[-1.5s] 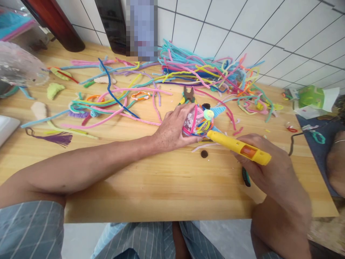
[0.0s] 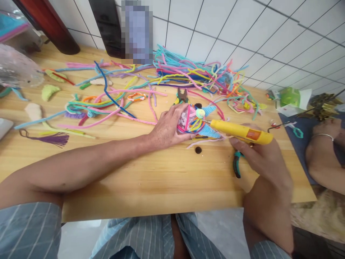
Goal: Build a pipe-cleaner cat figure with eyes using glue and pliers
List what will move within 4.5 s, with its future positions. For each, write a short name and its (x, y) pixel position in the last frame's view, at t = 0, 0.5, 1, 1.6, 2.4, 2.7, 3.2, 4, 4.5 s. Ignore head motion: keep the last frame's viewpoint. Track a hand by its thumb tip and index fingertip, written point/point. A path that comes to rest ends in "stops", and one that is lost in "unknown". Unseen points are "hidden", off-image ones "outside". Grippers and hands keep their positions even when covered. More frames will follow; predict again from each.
yellow hot glue gun: (243, 132) (236, 132) (234, 132) (236, 133) (298, 147) (289, 147) stops
right hand: (230, 138)/(228, 136) (227, 136)/(225, 135) (225, 138)/(225, 136) (227, 138)/(226, 136) (283, 144)/(286, 150) (269, 143)/(273, 139) (275, 147)/(280, 153) (223, 149)/(221, 146) (210, 142)/(205, 142)

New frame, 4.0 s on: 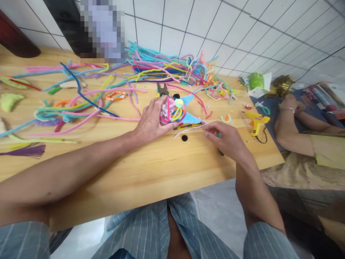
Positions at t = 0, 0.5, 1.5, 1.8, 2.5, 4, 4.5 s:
pale pink pipe cleaner: (189, 129) (188, 129) (188, 109) (183, 110) (185, 109) stops
right hand: (206, 132)/(203, 130) (194, 129)/(190, 130) (188, 109)/(189, 110) (183, 109)/(183, 110) (181, 110)/(182, 111) (185, 108)/(183, 112) (185, 109)/(182, 114)

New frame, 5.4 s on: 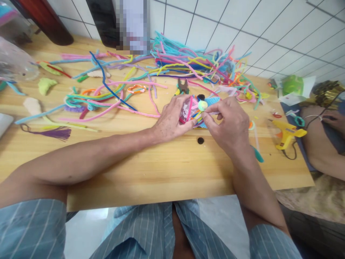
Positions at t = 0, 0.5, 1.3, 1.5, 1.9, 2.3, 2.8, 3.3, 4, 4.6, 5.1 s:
multicolored pipe-cleaner cat figure with blue ears: (196, 111) (196, 111) (196, 110) (195, 109) (195, 111) (194, 111) (191, 108) stops
pale pink pipe cleaner: (210, 112) (211, 113) (211, 113) (209, 112) (209, 113) (206, 114) (201, 118) (199, 120) (199, 120) (199, 122) (199, 124)
left hand: (195, 124)/(193, 98) (196, 125)/(194, 98) (201, 120)/(192, 99) (198, 119)/(191, 97) (196, 119)/(193, 99) (195, 119)/(192, 99) (190, 115)/(186, 96) (188, 114)/(184, 95) stops
right hand: (204, 112)/(205, 113) (204, 113)/(204, 116) (201, 114)/(201, 114) (203, 113)/(202, 112) (205, 113)/(202, 115) (202, 114)/(199, 117) (198, 119)/(193, 119) (194, 122)/(188, 117) (195, 119)/(193, 117) (196, 124)/(191, 116) (197, 124)/(188, 117)

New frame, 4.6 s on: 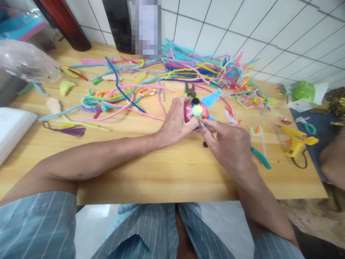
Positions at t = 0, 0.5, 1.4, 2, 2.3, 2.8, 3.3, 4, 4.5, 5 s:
pale pink pipe cleaner: (206, 126) (206, 127) (208, 124) (208, 123) (209, 122) (209, 123) (208, 121) (210, 120) (214, 121) (214, 121)
left hand: (196, 118)/(192, 100) (196, 117)/(191, 101) (197, 121)/(197, 101) (196, 121)/(196, 101) (200, 127)/(199, 100) (198, 126)/(200, 99) (197, 125)/(198, 99) (195, 125)/(199, 100) stops
right hand: (203, 127)/(198, 119) (205, 128)/(196, 121) (207, 125)/(199, 117) (206, 125)/(198, 117) (206, 125)/(200, 116) (205, 124)/(199, 116) (206, 124)/(203, 116) (205, 119)/(206, 121) stops

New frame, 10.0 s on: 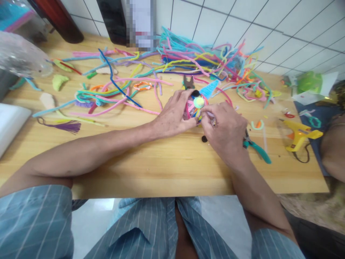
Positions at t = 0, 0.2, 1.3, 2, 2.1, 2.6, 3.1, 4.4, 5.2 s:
pale pink pipe cleaner: (209, 113) (209, 113) (206, 115) (204, 120) (203, 123) (201, 128) (197, 126) (198, 125) (199, 124)
left hand: (197, 122)/(199, 93) (198, 120)/(199, 93) (193, 112)/(193, 95) (191, 111)/(192, 95) (191, 111)/(192, 94) (192, 110)/(191, 94) (192, 110)/(190, 93) stops
right hand: (206, 112)/(201, 113) (206, 113)/(201, 113) (203, 115)/(199, 111) (199, 119)/(195, 116) (199, 121)/(195, 115) (198, 124)/(192, 117) stops

